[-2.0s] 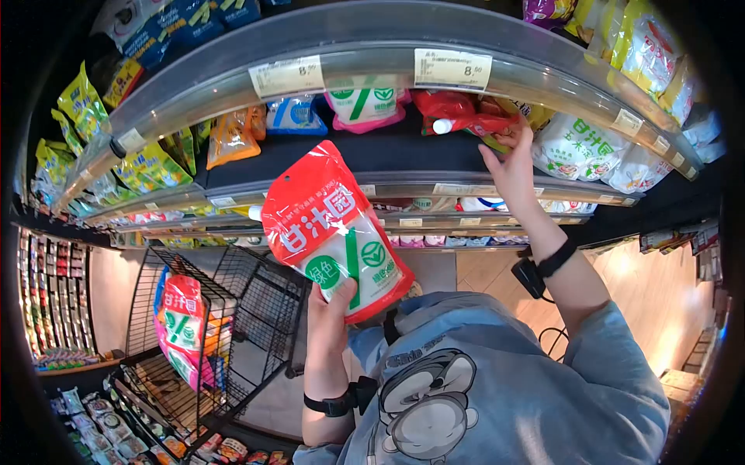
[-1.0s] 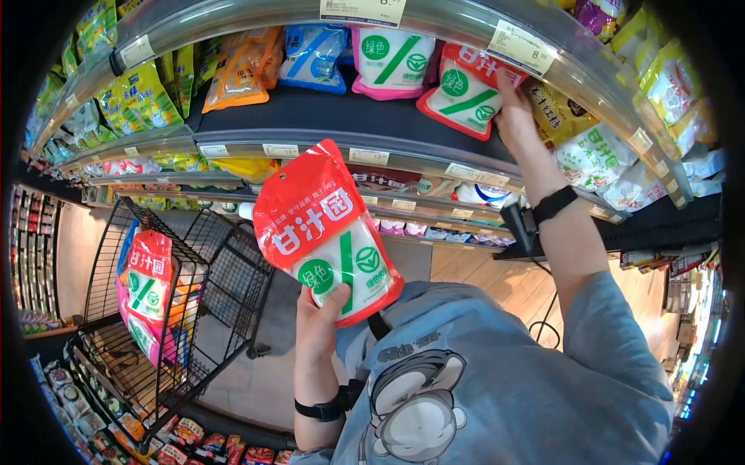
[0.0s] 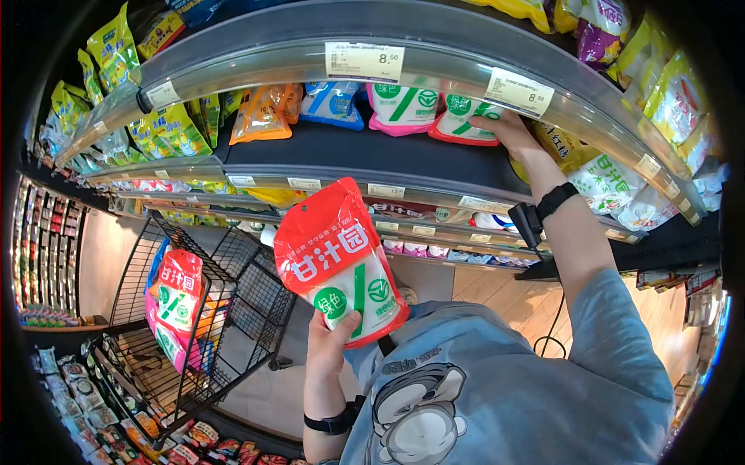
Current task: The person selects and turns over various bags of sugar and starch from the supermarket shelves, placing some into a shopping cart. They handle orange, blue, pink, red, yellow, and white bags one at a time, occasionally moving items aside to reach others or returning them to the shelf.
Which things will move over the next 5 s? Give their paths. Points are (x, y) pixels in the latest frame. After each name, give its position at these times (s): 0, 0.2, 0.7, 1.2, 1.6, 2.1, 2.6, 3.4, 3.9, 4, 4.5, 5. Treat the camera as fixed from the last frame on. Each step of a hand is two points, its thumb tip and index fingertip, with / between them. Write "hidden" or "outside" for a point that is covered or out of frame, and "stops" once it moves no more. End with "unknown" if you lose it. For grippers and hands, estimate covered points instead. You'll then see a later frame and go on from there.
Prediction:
red spouted sugar pouch: (340, 263) (344, 258) (367, 271) (333, 269) (344, 275) (329, 277) (264, 285) (145, 328) (153, 318) stops
red spouted sugar pouch: (178, 289) (178, 289) (178, 289) (178, 289) (178, 289) (178, 289) (178, 289) (178, 289) (178, 289) (176, 282) (158, 280) (131, 321)
left hand: (357, 315)/(345, 294) (361, 308)/(351, 287) (336, 296)/(377, 286) (311, 310)/(340, 286) (384, 358)/(371, 320) unknown
right hand: (472, 121)/(477, 100) (476, 120)/(485, 103) (417, 251)/(387, 223) (382, 270)/(377, 230) (404, 220)/(385, 234) (370, 214)/(356, 227) (264, 245)/(262, 243) (157, 337)/(158, 324) (224, 298)/(232, 292) (223, 300)/(231, 294) (230, 305)/(237, 297) (144, 354)/(147, 328)

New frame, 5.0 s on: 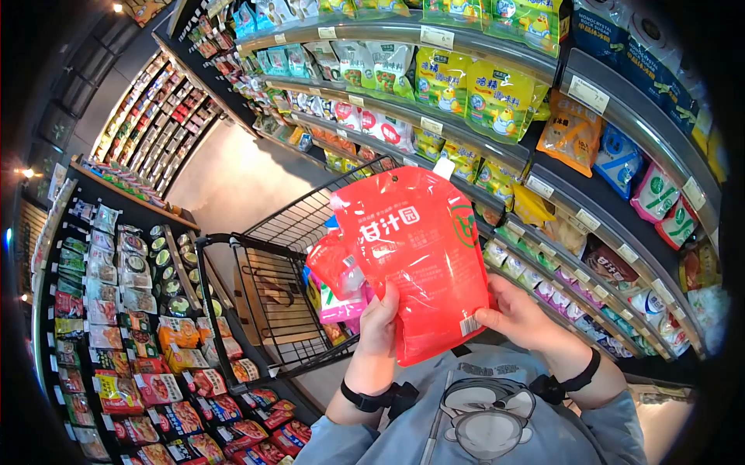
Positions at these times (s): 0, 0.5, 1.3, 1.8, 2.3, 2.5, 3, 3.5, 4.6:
red spouted sugar pouch: (678, 224) (678, 224) (678, 224) (678, 224) (678, 224) (668, 236) (676, 270) (623, 286) (517, 269)
red spouted sugar pouch: (417, 262) (424, 261) (401, 215) (420, 231) (416, 235) stops
left hand: (387, 283)/(410, 262) (391, 278)/(415, 257) (420, 258)/(399, 230) (442, 274)/(430, 255) (541, 284)/(537, 271) (553, 293)/(551, 280) (580, 290)/(577, 278) (616, 274)/(612, 262) (501, 250)/(500, 236)
right hand: (477, 315)/(468, 282) (482, 309)/(471, 282) (511, 300)/(501, 286) (620, 275)/(620, 268) (683, 236)/(692, 234) (683, 224)/(684, 220) (688, 257)/(681, 250) (640, 282)/(620, 300) (554, 314)/(538, 280)

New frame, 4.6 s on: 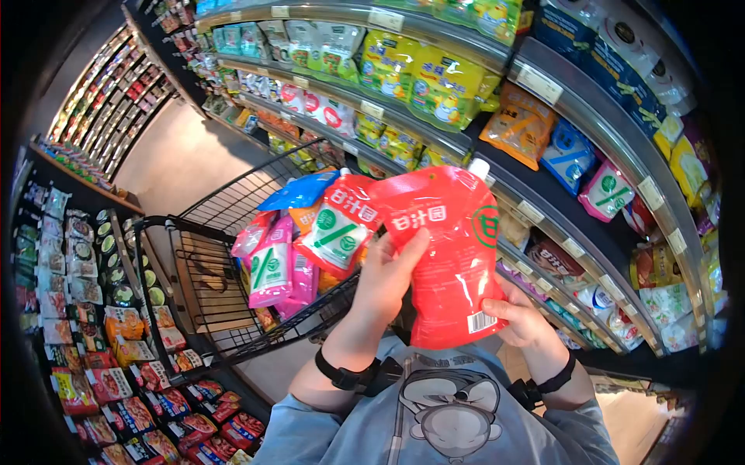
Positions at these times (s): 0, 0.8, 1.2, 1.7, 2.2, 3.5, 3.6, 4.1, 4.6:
red spouted sugar pouch: (445, 256) (236, 223) (250, 218) hidden hidden hidden hidden hidden hidden
yellow brown sugar bag: (655, 266) (655, 266) (655, 266) (655, 266) (655, 266) (599, 296) (595, 298) (602, 279) (588, 279)
left hand: (426, 234)/(426, 220) (261, 245)/(253, 234) (271, 235)/(253, 212) (302, 224)/(301, 212) (421, 239)/(415, 223) (617, 318)/(611, 309) (617, 318)/(610, 309) (619, 335)/(618, 295) (619, 347)/(608, 305)
right hand: (486, 305)/(470, 268) (398, 315)/(385, 289) (467, 301)/(460, 288) (519, 303)/(516, 291) (636, 293)/(646, 296) (633, 311)/(620, 302) (632, 311)/(617, 304) (627, 314)/(615, 301) (637, 307)/(625, 293)

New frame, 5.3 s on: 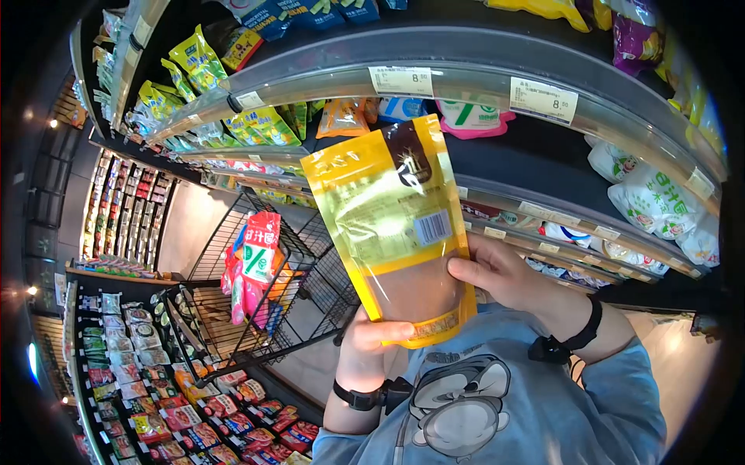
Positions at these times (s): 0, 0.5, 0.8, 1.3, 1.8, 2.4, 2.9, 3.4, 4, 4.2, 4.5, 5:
yellow brown sugar bag: (392, 235) (402, 237) (406, 238) (406, 234) (400, 237) (255, 291) hidden hidden hidden hidden hidden hidden
bunch of white corn starch pouches: (654, 201) (654, 201) (654, 201) (654, 201) (654, 201) (654, 201) (654, 201) (654, 201) (654, 201) (654, 201) (638, 190) (627, 195)
left hand: (412, 329)/(426, 259) (424, 340)/(424, 269) (396, 331)/(419, 274) (391, 325)/(420, 273) unknown
right hand: (453, 266)/(433, 255) (464, 268)/(439, 253) (464, 263)/(441, 254) (468, 271)/(444, 250) (462, 275)/(438, 253) (396, 262)/(390, 259) (337, 258)/(340, 256) (445, 274)/(451, 264) (657, 218)/(684, 212) (652, 201)/(679, 192) (644, 199)/(666, 184) (642, 188)/(658, 173)

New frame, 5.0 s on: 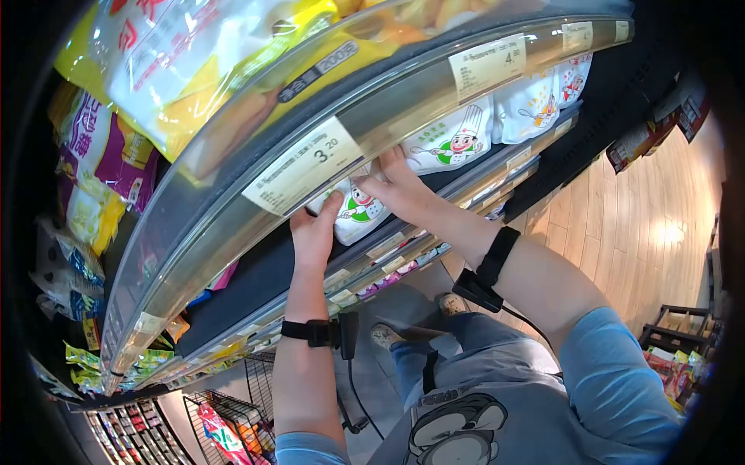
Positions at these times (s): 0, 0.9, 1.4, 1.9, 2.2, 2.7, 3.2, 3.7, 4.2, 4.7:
bunch of white corn starch pouches: (353, 207) (344, 208) (340, 203) (320, 241) (371, 273) (349, 280) (343, 281) (314, 289) (289, 364) outside
left hand: (338, 191)/(321, 181) (298, 194)/(286, 184) (310, 213)/(288, 190) (331, 255)/(298, 233) (344, 270)/(327, 249) (336, 272)/(321, 249) (327, 273)/(316, 253) (335, 286)/(321, 269) (330, 326)/(313, 304) outside/(278, 455)
right hand: (356, 184)/(378, 128) (331, 181)/(349, 132) (332, 199)/(343, 144) (354, 133)/(345, 133) (322, 157)/(329, 123) (338, 154)/(332, 134) (360, 200)/(350, 180) (333, 235)/(303, 216) (329, 324)/(290, 306) (293, 428)/(287, 417)

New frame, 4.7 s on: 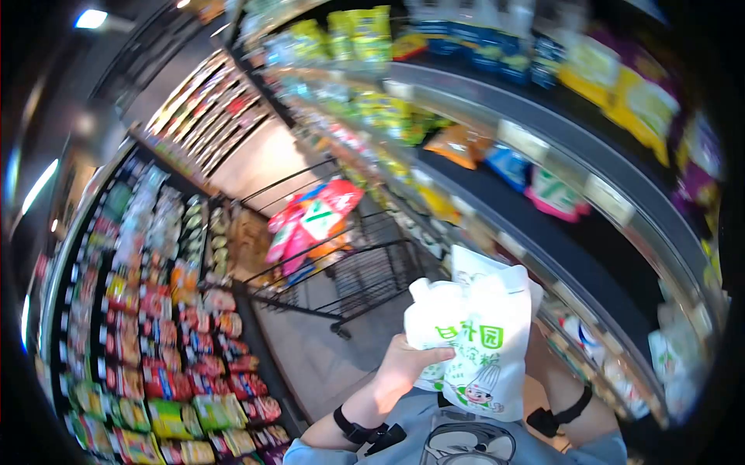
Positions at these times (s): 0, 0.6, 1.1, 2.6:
red spouted sugar pouch: (329, 207) (329, 207) (317, 207) (354, 254)
bunch of white corn starch pouches: (475, 337) (254, 230) (256, 210) (310, 247)
left hand: (451, 354)/(451, 332) (263, 251)/(274, 248) (269, 232)/(270, 232) (361, 292)/(356, 292)
right hand: (495, 339)/(493, 325) (298, 236)/(302, 231) (300, 212)/(301, 209) (620, 305)/(620, 299)

